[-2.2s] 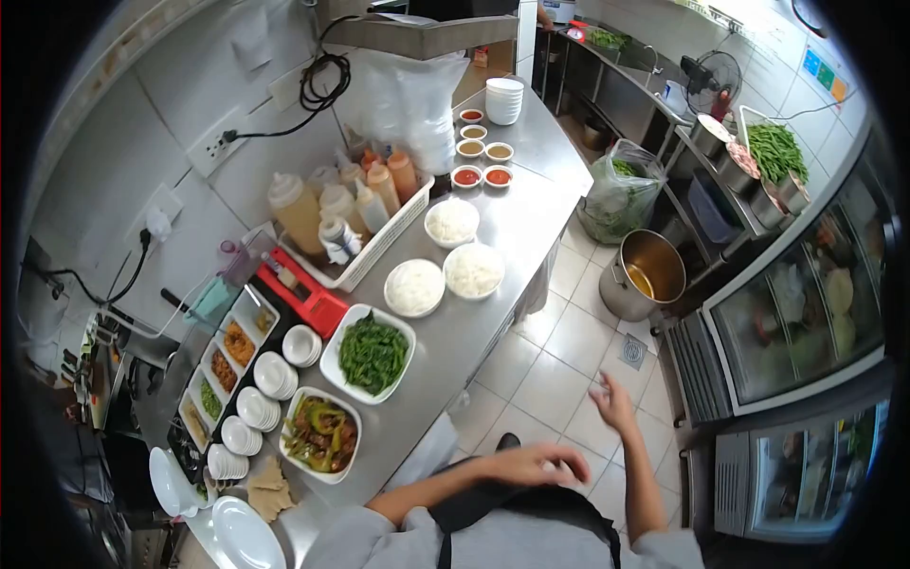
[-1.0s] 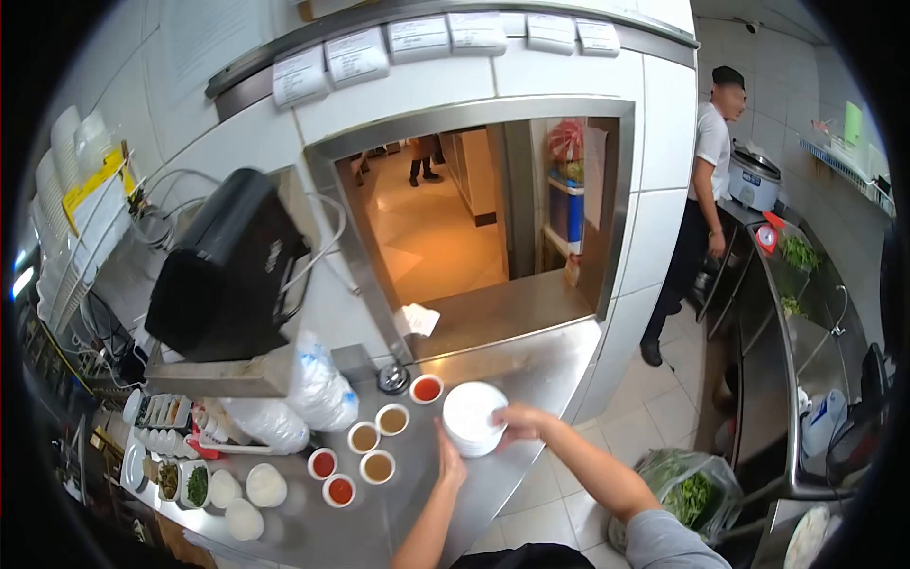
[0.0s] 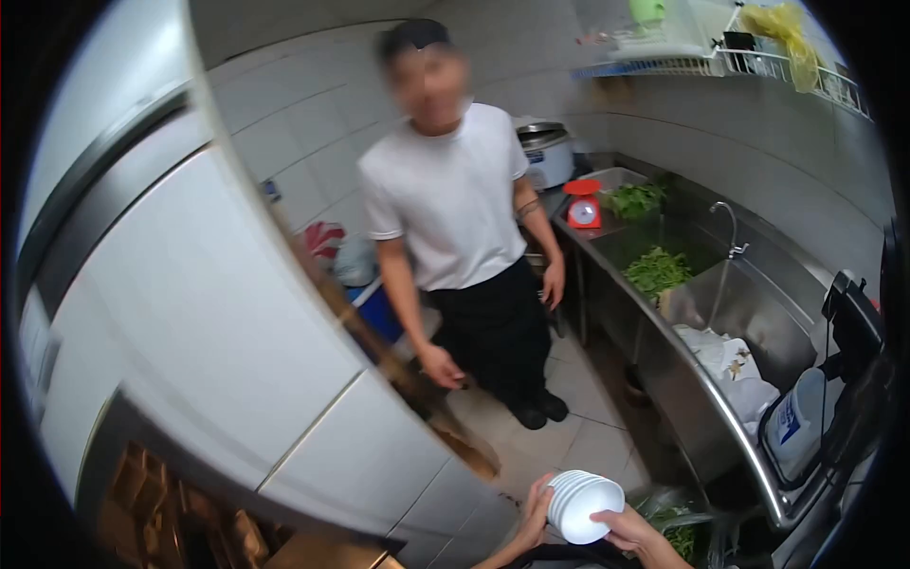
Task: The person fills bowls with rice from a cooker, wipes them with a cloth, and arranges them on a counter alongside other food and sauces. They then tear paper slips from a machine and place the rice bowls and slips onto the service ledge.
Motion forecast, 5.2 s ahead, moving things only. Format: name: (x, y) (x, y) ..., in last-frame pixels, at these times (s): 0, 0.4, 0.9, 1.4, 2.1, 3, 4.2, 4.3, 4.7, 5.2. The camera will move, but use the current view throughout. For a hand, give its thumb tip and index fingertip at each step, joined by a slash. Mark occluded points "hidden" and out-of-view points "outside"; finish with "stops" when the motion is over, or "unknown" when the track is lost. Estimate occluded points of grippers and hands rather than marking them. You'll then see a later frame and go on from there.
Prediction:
stack of white bowls: (583, 506) (586, 355) (547, 247) (479, 193) (484, 183) stops
white rice bowl: hidden hidden hidden hidden hidden (450, 170) (436, 152) (439, 152) (448, 146) (436, 148)
white rice paddle: hidden hidden hidden hidden (485, 156) (479, 162) (483, 167) (479, 157) (466, 139) (474, 158)
left hand: (549, 487)/(547, 475) (561, 335)/(563, 330) (525, 239)/(523, 236) (465, 187)/(464, 190) (477, 183)/(479, 188) (439, 170)/(451, 168) (430, 146)/(435, 151) (434, 145)/(438, 151) (437, 142)/(449, 144) (426, 142)/(435, 147)
right hand: (592, 514)/(588, 493) (596, 357)/(599, 340) (553, 248)/(555, 245) (483, 191)/(485, 191) (482, 180)/(487, 186) (466, 151)/(467, 148) (468, 156)/(470, 158) (465, 146)/(468, 148) (456, 130)/(455, 131) (468, 149)/(467, 150)

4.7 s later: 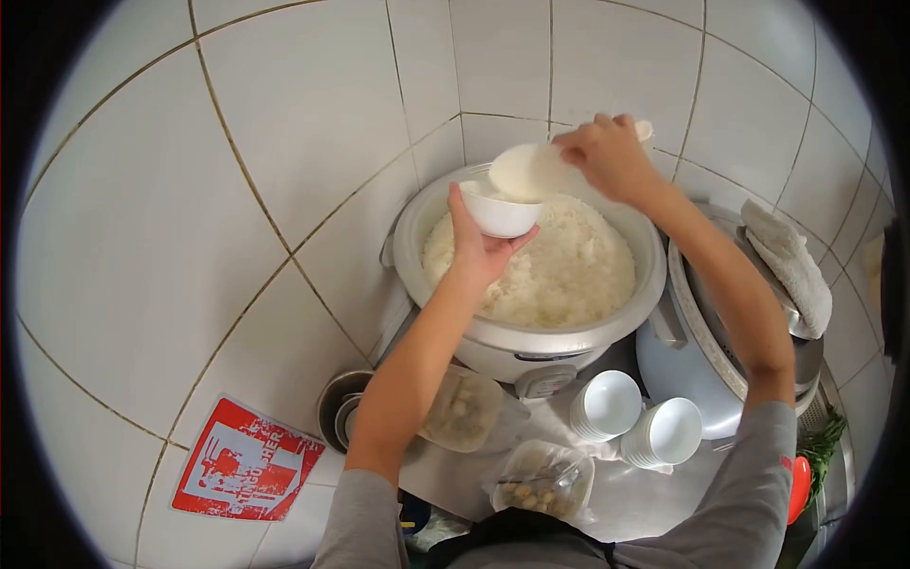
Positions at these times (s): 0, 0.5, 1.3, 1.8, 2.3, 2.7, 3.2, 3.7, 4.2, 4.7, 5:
white rice bowl: (500, 209) (433, 204) (434, 210) (444, 226) (442, 231) (515, 208) (502, 215) (495, 217) (471, 205) (499, 203) (491, 206)
white rice paddle: (547, 165) (508, 197) (530, 203) (547, 253) (555, 230) (557, 149) (549, 136) (557, 217) (527, 271) (523, 178) (531, 167)
left hand: (453, 182)/(496, 188) (389, 172)/(424, 187) (382, 179)/(427, 190) (399, 191)/(437, 202) (406, 194)/(428, 203) (470, 187)/(508, 192) (459, 189)/(503, 195) (460, 174)/(487, 194) (438, 179)/(464, 181) (446, 189)/(492, 188) (442, 197)/(486, 187)
right hand: (577, 153)/(565, 149) (524, 191)/(517, 190) (557, 211)/(539, 204) (561, 266)/(548, 258) (575, 238)/(576, 242) (605, 152)/(584, 140) (605, 143)/(578, 129) (577, 220)/(575, 218) (539, 280)/(530, 275) (550, 186)/(546, 175) (584, 180)/(569, 164)

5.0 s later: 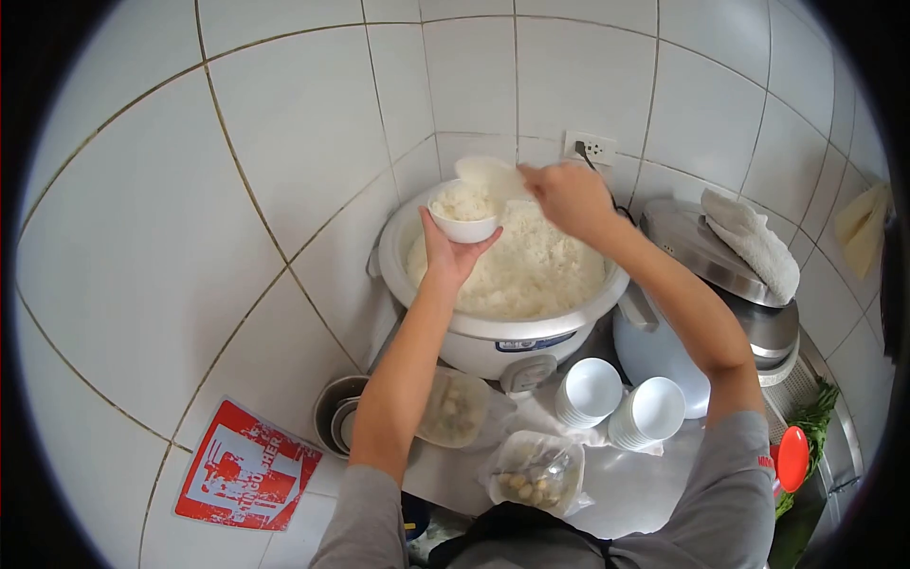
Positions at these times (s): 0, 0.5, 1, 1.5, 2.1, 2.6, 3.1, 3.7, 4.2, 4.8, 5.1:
white rice bowl: (465, 213) (479, 210) (476, 206) (481, 212) (465, 208) (463, 219) (465, 225) (438, 228) (410, 240) (461, 219) (460, 223)
white rice paddle: (500, 178) (507, 153) (504, 158) (487, 172) (520, 150) (510, 151) (490, 154) (528, 220) (512, 241) (474, 184) (485, 178)
left hand: (422, 207)/(460, 197) (438, 202)/(468, 192) (432, 201)/(465, 190) (434, 199)/(464, 190) (410, 206)/(452, 191) (409, 200)/(463, 202) (413, 199)/(463, 207) (389, 207)/(430, 213) (362, 218)/(406, 222) (416, 194)/(457, 197) (415, 200)/(456, 202)
right hand: (544, 183)/(530, 170) (539, 161)/(520, 151) (540, 171)/(523, 156) (518, 172)/(502, 164) (561, 187)/(537, 155) (553, 165)/(534, 146) (535, 162)/(510, 148) (549, 218)/(546, 216) (532, 241)/(528, 243) (523, 186)/(497, 172) (536, 178)/(511, 162)

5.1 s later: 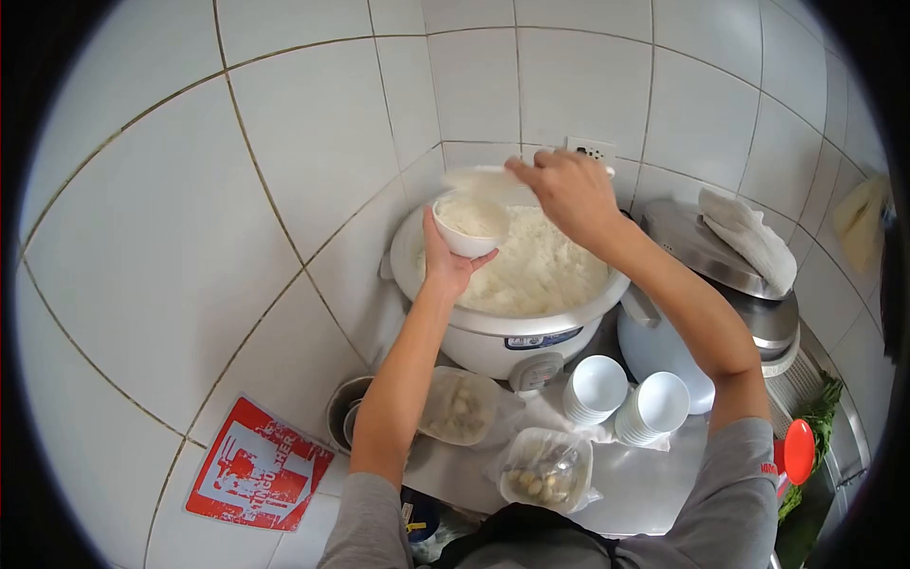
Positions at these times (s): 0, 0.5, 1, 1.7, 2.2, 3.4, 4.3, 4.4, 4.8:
white rice bowl: (471, 225) (521, 239) (659, 472) (675, 487) (681, 483) stops
white rice bowl: (661, 403) (661, 403) (661, 403) (661, 403) (661, 403) (665, 400) (397, 296) (394, 292) (384, 275)
white rice paddle: (493, 182) (576, 214) (749, 459) (717, 463) (715, 500) (695, 394) (588, 226) (589, 238) (511, 216)
left hand: (427, 205)/(465, 206) (487, 216)/(522, 217) (660, 446)/(685, 445) (681, 495)/(676, 490) (686, 464)/(686, 457) (650, 417)/(646, 396) (355, 311)/(371, 289) (353, 303)/(370, 283) (333, 282)/(365, 262)
right hand: (540, 181)/(517, 168) (616, 219)/(599, 209) (742, 469)/(726, 466) (735, 467)/(729, 457) (728, 508)/(729, 501) (687, 417)/(689, 408) (603, 222)/(598, 221) (605, 235)/(600, 233) (532, 215)/(521, 212)

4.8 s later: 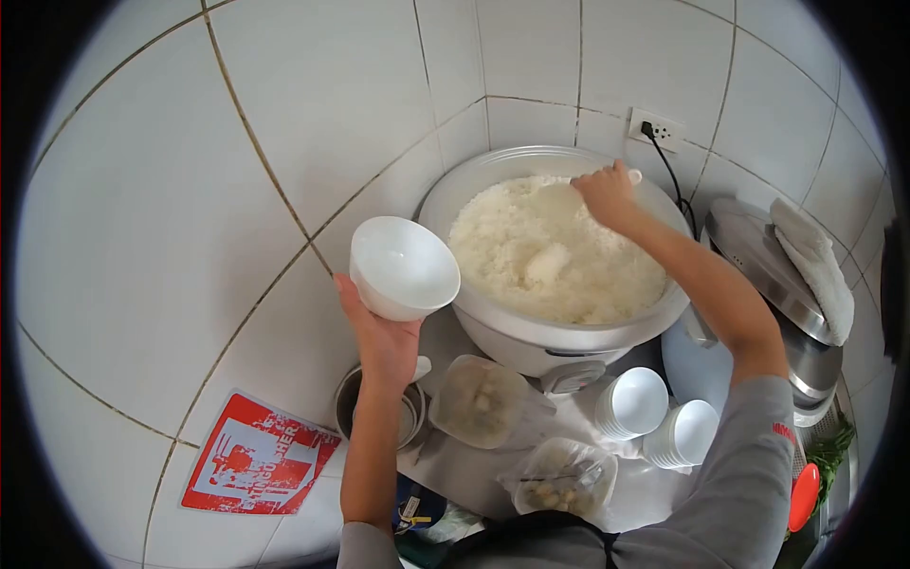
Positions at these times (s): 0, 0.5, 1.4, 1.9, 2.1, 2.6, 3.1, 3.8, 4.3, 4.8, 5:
white rice bowl: (405, 267) (413, 270) (559, 217) (541, 196) (506, 182) (431, 194) (423, 201) (432, 222) (509, 225) (549, 191) (543, 192)
white rice paddle: (566, 192) (580, 241) (595, 169) (584, 103) (548, 129) (509, 186) (512, 206) (544, 269) (600, 185) (592, 156) (586, 154)
left hand: (336, 276)/(382, 245) (357, 261)/(394, 239) (525, 184)/(556, 194) (497, 165)/(544, 169) (462, 164)/(506, 158) (380, 180)/(429, 171) (365, 191)/(412, 175) (370, 202)/(425, 196) (467, 186)/(504, 199) (510, 174)/(550, 171) (504, 177)/(544, 165)
right hand: (591, 195)/(578, 189) (615, 235)/(592, 228) (633, 156)/(624, 153) (614, 99)/(593, 97) (589, 123)/(569, 121) (532, 185)/(518, 181) (546, 193)/(514, 196) (575, 267)/(553, 261) (640, 199)/(630, 199) (644, 163)/(621, 148) (650, 151)/(619, 135)

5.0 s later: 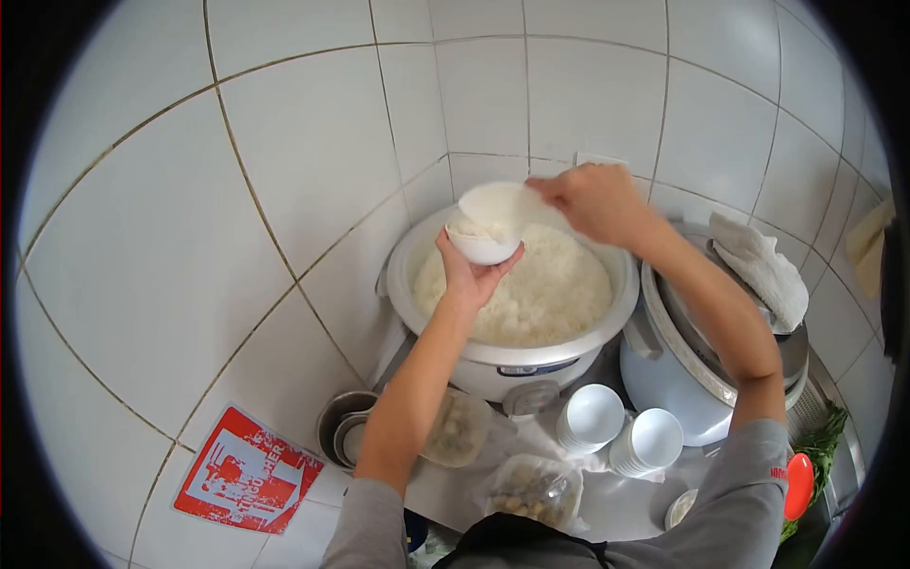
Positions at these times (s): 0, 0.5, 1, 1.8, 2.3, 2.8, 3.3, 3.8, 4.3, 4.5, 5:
white rice bowl: (483, 236) (460, 219) (407, 233) (384, 244) (450, 239) (484, 238) (487, 238) (490, 238) (487, 238) stops
white rice paddle: (505, 202) (510, 176) (482, 267) (456, 274) (519, 244) (510, 198) (515, 188) (537, 192) (503, 211) (503, 185) (470, 166)
left hand: (449, 226)/(484, 214) (422, 216)/(452, 203) (357, 226)/(397, 214) (331, 234)/(374, 221) (406, 211)/(446, 217) (440, 216)/(480, 226) unknown
right hand: (556, 192)/(532, 183) (560, 171)/(541, 161) (510, 263)/(500, 263) (481, 267)/(467, 262) (535, 247)/(532, 247) (546, 214)/(540, 205) (557, 194)/(538, 181) (559, 210)/(542, 193) (551, 224)/(523, 210) (548, 203)/(523, 185) (526, 182)/(501, 167)

